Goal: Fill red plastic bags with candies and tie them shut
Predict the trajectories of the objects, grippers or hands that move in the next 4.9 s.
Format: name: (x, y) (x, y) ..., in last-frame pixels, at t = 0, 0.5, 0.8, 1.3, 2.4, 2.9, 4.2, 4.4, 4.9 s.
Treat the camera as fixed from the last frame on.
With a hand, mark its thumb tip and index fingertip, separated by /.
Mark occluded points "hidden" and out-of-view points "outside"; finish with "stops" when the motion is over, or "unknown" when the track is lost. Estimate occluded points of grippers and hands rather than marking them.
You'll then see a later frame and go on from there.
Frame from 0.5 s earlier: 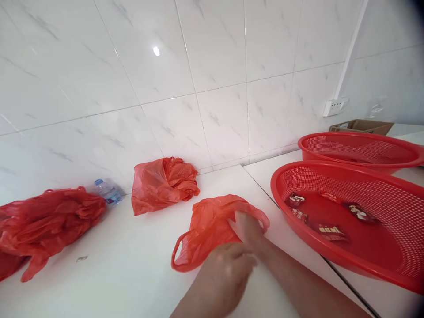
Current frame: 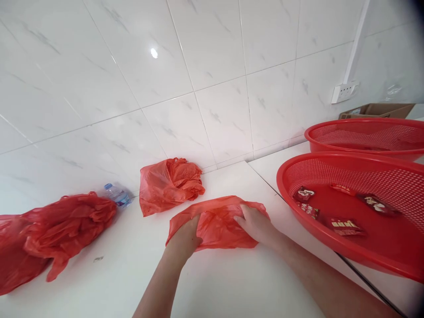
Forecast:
red plastic bag with loop handles: (219, 224) (231, 244) (232, 244) (238, 244) (236, 232) (235, 235) (231, 227) (232, 228) (224, 228)
red plastic colander basket: (352, 210) (352, 210) (352, 210) (352, 210) (352, 210) (352, 210) (352, 210) (388, 218) (423, 233)
left hand: (198, 239)/(203, 214) (220, 243)/(225, 232) (215, 227)/(219, 226) (214, 227)/(218, 221) (233, 254)/(238, 240) (221, 235)/(223, 222) (227, 240)/(229, 227) (226, 239)/(233, 232) (250, 246)/(255, 235)
right hand: (238, 216)/(240, 218) (239, 219)/(239, 221) (241, 224)/(239, 223) (241, 212)/(240, 211) (236, 220)/(229, 219) (243, 226)/(235, 218) (315, 226)/(305, 212) (348, 257)/(344, 236) (356, 308)/(344, 273)

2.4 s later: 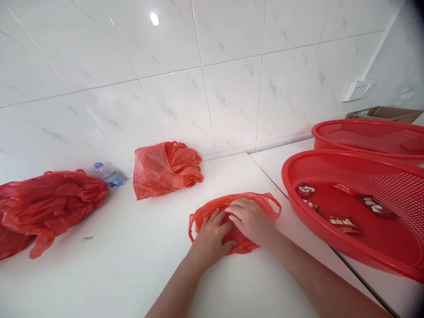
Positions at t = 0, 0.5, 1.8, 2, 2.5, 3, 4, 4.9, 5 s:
red plastic bag with loop handles: (233, 221) (232, 224) (228, 216) (230, 217) (223, 217) stops
red plastic colander basket: (354, 210) (354, 210) (354, 210) (404, 221) outside outside outside outside outside
bunch of dark red candy packets: (335, 210) (335, 210) (335, 210) (335, 210) (335, 210) (335, 210) (339, 244) (375, 263) (371, 258)
left hand: (230, 242)/(236, 229) (220, 223)/(222, 211) (225, 228)/(228, 215) (225, 227)/(232, 221) (252, 236)/(257, 226) (311, 248)/(305, 228) (306, 253)/(302, 236) (308, 255)/(303, 242) (307, 254)/(303, 241)
right hand: (237, 210)/(229, 208) (242, 216)/(234, 208) (329, 222)/(318, 207) (353, 254)/(348, 233) (352, 300)/(342, 267) (372, 315)/(348, 274) (361, 267)/(317, 232) (373, 255)/(356, 248) (377, 247)/(358, 239)

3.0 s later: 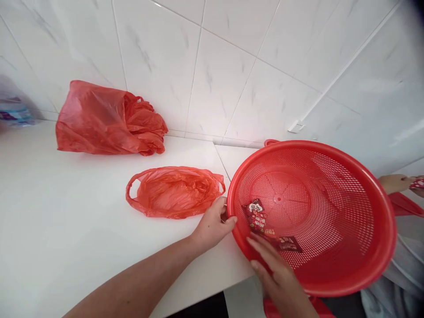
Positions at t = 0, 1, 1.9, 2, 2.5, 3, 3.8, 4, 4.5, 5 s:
red plastic colander basket: (310, 217) (302, 217) (298, 212) (299, 212) (300, 213) (298, 219) (285, 214) (281, 212) (279, 212) (286, 209)
bunch of dark red candy packets: (266, 228) (247, 219) (261, 230) (260, 227) (255, 236) (254, 233) (178, 201) (170, 194) stops
left hand: (237, 218)/(238, 205) (232, 222)/(233, 211) (233, 223)/(233, 215) (233, 223)/(233, 215) (233, 222)/(233, 213) (233, 224)/(232, 217) unknown
right hand: (255, 259)/(251, 237) (259, 234)/(244, 210) (267, 226)/(261, 222) (271, 221)/(264, 216) (265, 249)/(246, 220) (262, 239)/(252, 234) (192, 195)/(183, 191) (193, 193)/(185, 176) unknown

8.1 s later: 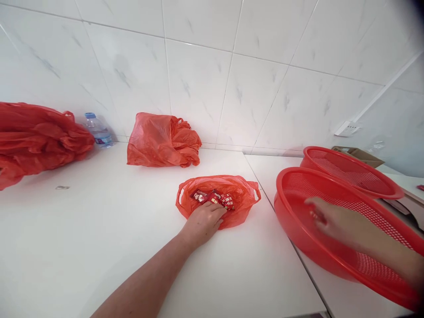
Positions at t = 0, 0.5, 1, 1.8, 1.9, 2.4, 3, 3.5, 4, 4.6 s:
small orange candy packet: hidden (227, 198) (217, 199) (203, 197) (203, 196) (203, 197) (204, 199) (204, 198) (209, 201) (217, 202)
left hand: (219, 218)/(228, 214) (217, 211)/(220, 202) (217, 207)/(218, 205) (205, 195)/(204, 191) (206, 195)/(204, 193) (206, 196)/(205, 193) (208, 197)/(206, 195) (208, 197)/(206, 194) (210, 201)/(210, 193) (210, 204)/(212, 193)

